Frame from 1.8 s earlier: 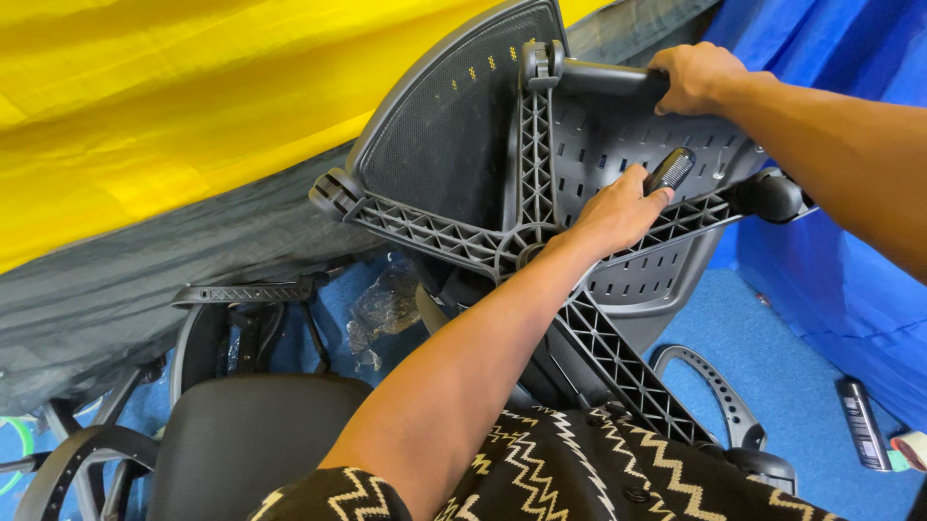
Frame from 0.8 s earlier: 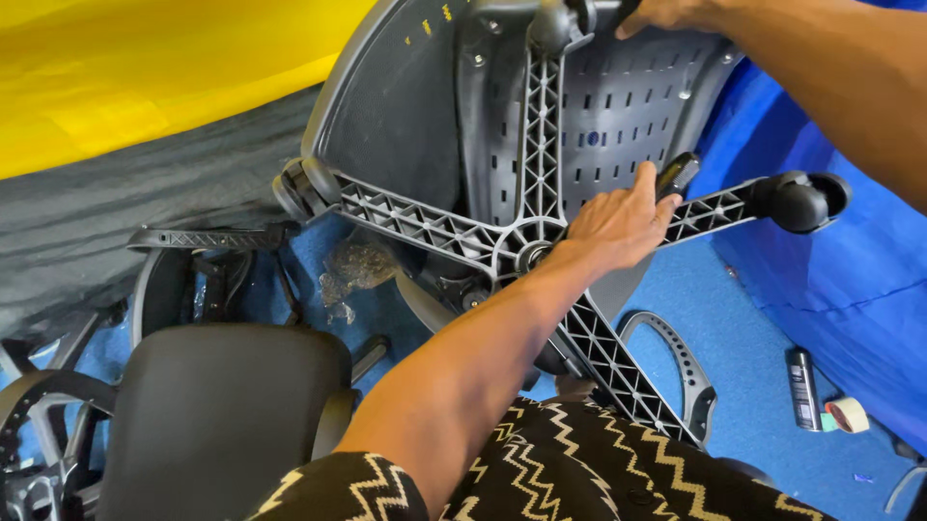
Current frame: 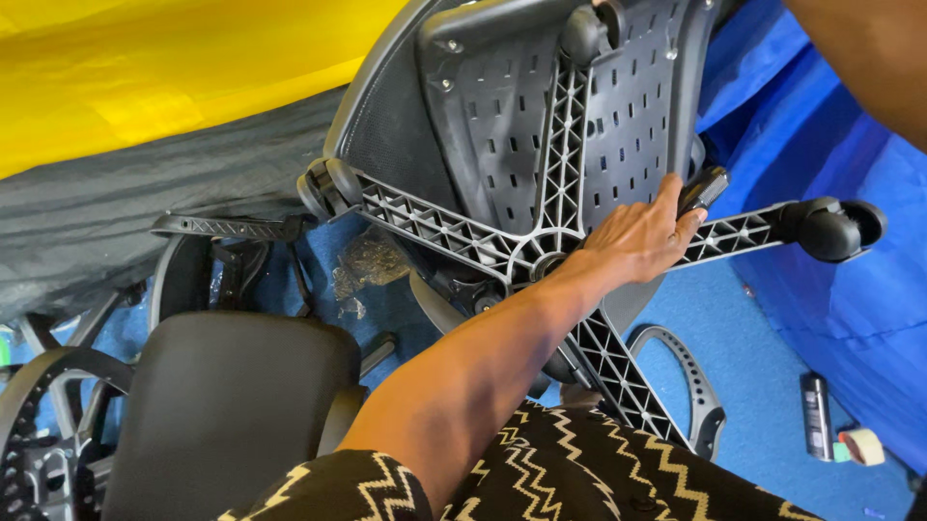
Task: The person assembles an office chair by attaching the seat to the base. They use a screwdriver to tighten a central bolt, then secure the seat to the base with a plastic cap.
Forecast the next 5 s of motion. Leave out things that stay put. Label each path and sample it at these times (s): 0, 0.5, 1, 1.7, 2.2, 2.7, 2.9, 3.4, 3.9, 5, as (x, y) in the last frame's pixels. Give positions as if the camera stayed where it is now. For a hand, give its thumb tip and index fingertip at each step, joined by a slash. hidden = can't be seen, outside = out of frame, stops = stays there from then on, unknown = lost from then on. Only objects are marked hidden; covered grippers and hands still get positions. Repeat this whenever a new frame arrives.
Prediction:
black office chair with perforated shell and five-star wheeled base: (555, 232) (560, 230) (565, 229) (556, 232) (521, 220) (497, 186) (497, 175) (518, 179) (548, 164) (632, 178)
black-handled screwdriver: (700, 194) (693, 197) (694, 192) (684, 184) (645, 148) (634, 159) (633, 154) (623, 150) (644, 175) (623, 117)
left hand: (701, 212)/(674, 195) (690, 218)/(664, 209) (695, 212)/(665, 200) (687, 203)/(656, 195) (652, 167)/(624, 156) (630, 178)/(610, 159) (631, 174)/(614, 152) (626, 169)/(604, 153) (649, 196)/(626, 175) (642, 137)/(617, 133)

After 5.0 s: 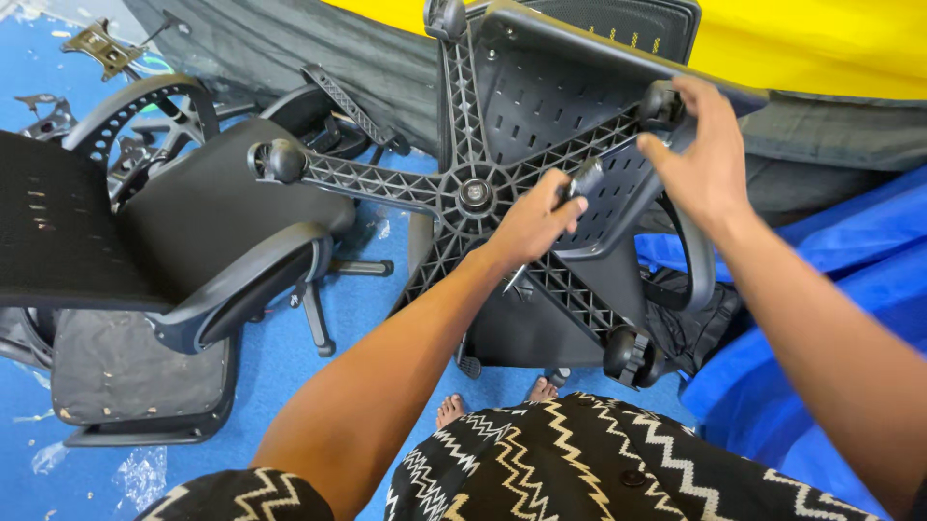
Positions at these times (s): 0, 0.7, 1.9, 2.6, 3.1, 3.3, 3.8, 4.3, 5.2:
black office chair with perforated shell and five-star wheeled base: (504, 177) (471, 150) stops
black-handled screwdriver: (581, 182) (572, 162) (533, 156) (505, 196) (494, 200) (484, 209) (485, 211) (482, 206) (476, 215)
left hand: (584, 203)/(575, 194) (565, 190)/(565, 158) (512, 210)/(521, 180) (490, 244)/(499, 224) (493, 249)/(500, 229) (493, 252)/(495, 233) (489, 243)/(494, 213) (481, 240)/(487, 208) (484, 251)/(481, 212)
right hand: (645, 144)/(682, 84) (585, 147)/(589, 120) (533, 140)/(539, 105) (495, 192)/(497, 142) (478, 207)/(477, 161) (474, 212)/(482, 175) (481, 226)/(472, 181) (474, 214)/(475, 179) (460, 229)/(467, 193)

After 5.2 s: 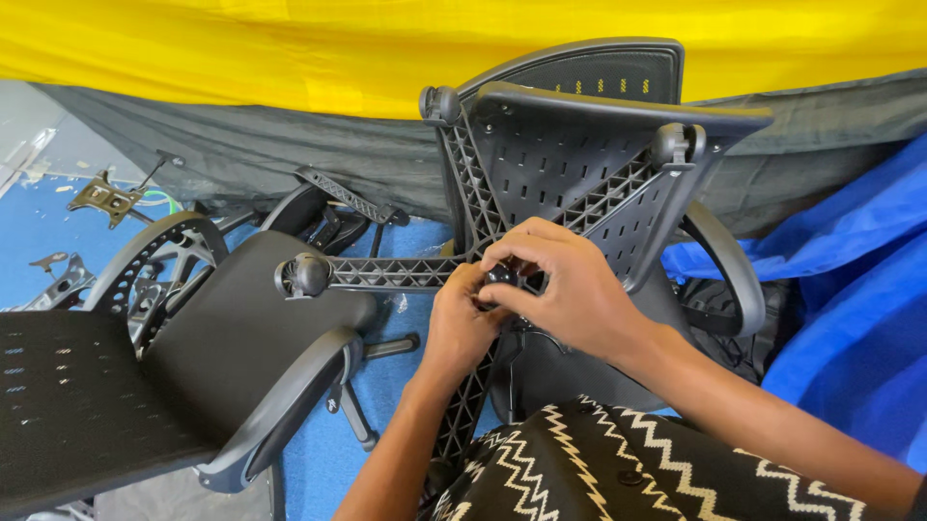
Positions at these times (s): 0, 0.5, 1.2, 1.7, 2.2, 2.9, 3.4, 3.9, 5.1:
black-handled screwdriver: (500, 279) (502, 275) (511, 277) (500, 268) (487, 266) (510, 257) (485, 249) (486, 245) (481, 258)
left hand: (513, 308)/(501, 272) (505, 299)/(500, 274) (514, 304)/(507, 274) (506, 296)/(495, 270) (517, 290)/(519, 250) (511, 288)/(517, 249) (498, 273)/(488, 248) (485, 262)/(492, 238) (478, 274)/(481, 246)
right hand: (492, 301)/(490, 266) (492, 295)/(492, 265) (493, 291)/(491, 271) (493, 291)/(490, 252) (499, 280)/(478, 253) (507, 276)/(486, 234) (479, 270)/(488, 234) (466, 262)/(469, 237) (452, 277)/(470, 246)

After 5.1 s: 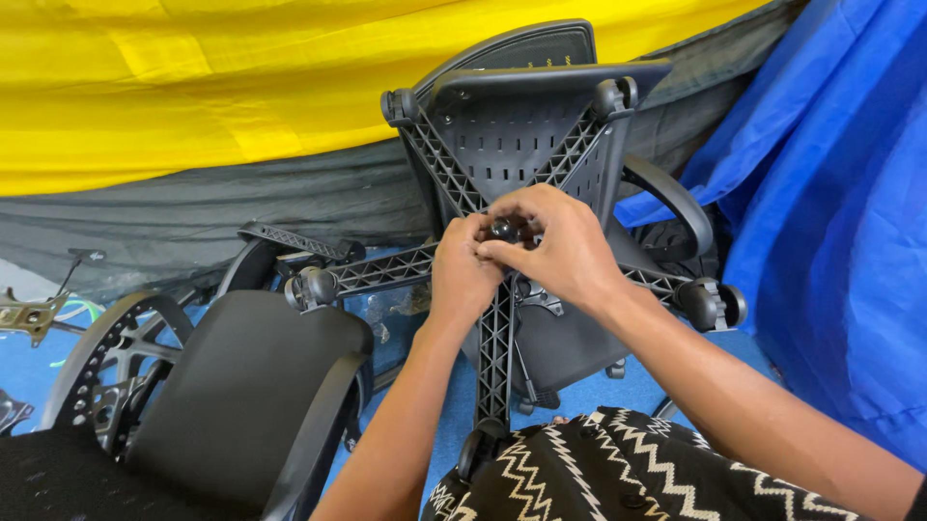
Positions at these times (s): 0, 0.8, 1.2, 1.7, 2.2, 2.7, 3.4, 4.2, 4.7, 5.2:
black-handled screwdriver: (503, 230) (516, 217) (521, 217) (521, 217) (524, 222) (523, 219) (524, 237) (524, 220) (518, 217) (517, 198)
left hand: (496, 251)/(492, 223) (522, 240)/(507, 220) (512, 244)/(512, 217) (508, 246)/(506, 221) (518, 252)/(511, 215) (527, 256)/(516, 215) (517, 269)/(517, 234) (521, 251)/(518, 218) (524, 241)/(526, 211) (523, 227)/(520, 194)
right hand: (492, 248)/(498, 216) (523, 227)/(517, 203) (521, 233)/(527, 202) (522, 237)/(537, 198) (544, 228)/(513, 201) (526, 229)/(515, 208) (526, 248)/(523, 219) (527, 235)/(521, 202) (529, 224)/(511, 194) (527, 205)/(514, 175)

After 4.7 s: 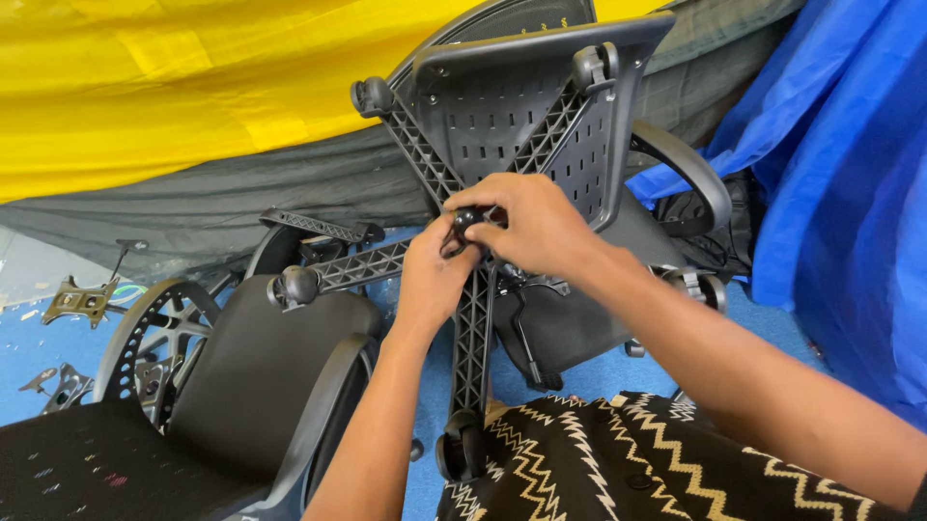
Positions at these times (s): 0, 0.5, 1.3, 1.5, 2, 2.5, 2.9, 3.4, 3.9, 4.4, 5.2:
black office chair with perforated shell and five-star wheeled base: (452, 191) (452, 191) (452, 191) (452, 191) (452, 191) (449, 215) (461, 239) (461, 238) (458, 237) (461, 225) (466, 218)
black-handled screwdriver: (466, 224) (466, 204) (474, 214) (470, 215) (476, 218) (473, 212) (465, 212) (459, 209) (457, 206) (464, 194) (462, 186)
left hand: (479, 247)/(480, 216) (475, 233)/(472, 199) (490, 240)/(483, 203) (472, 243)/(462, 215) (482, 252)/(476, 222) (470, 271)/(468, 291) (508, 278)/(480, 272) (509, 294)/(485, 274) (513, 290)/(492, 268) (526, 285)/(511, 266) (532, 274)/(499, 260)
right hand: (472, 233)/(452, 204) (472, 213)/(458, 183) (479, 215)/(459, 188) (462, 239)/(458, 203) (466, 242)/(455, 208) (460, 236)/(453, 205) (447, 229)/(441, 198) (442, 220)/(439, 188) (443, 219)/(437, 186) (449, 208)/(443, 177) (443, 198)/(443, 168)

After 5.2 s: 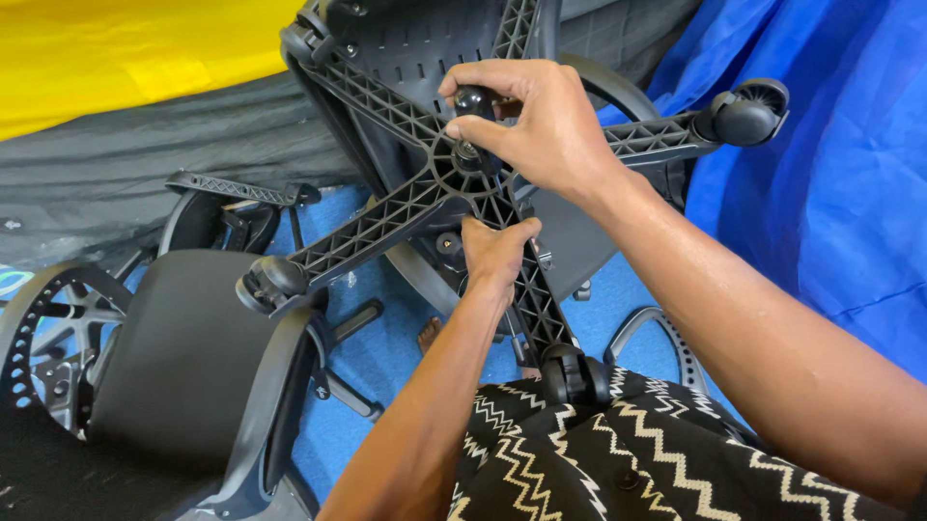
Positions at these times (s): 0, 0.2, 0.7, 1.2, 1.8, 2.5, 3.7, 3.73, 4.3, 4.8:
black office chair with perforated shell and five-star wheeled base: (455, 164) (453, 161) (469, 154) (451, 143) stops
black-handled screwdriver: (477, 117) (477, 118) (502, 113) (516, 121) (510, 113) (535, 120) (531, 123) (531, 124) (508, 127) (518, 129)
left hand: (536, 222)/(495, 210) (538, 224)/(500, 207) (547, 210)/(464, 220) (523, 161)/(524, 136) (538, 144)/(531, 95) (555, 153)/(549, 100) (550, 161)/(539, 128) (551, 160)/(539, 125) (530, 164)/(510, 129) (540, 165)/(520, 134)
right hand: (454, 135)/(451, 96) (455, 140)/(450, 101) (485, 135)/(484, 90) (516, 139)/(491, 105) (510, 110)/(511, 73) (498, 130)/(521, 76) (506, 114)/(537, 93) (505, 112)/(533, 92) (493, 118)/(507, 93) (499, 123)/(510, 107)

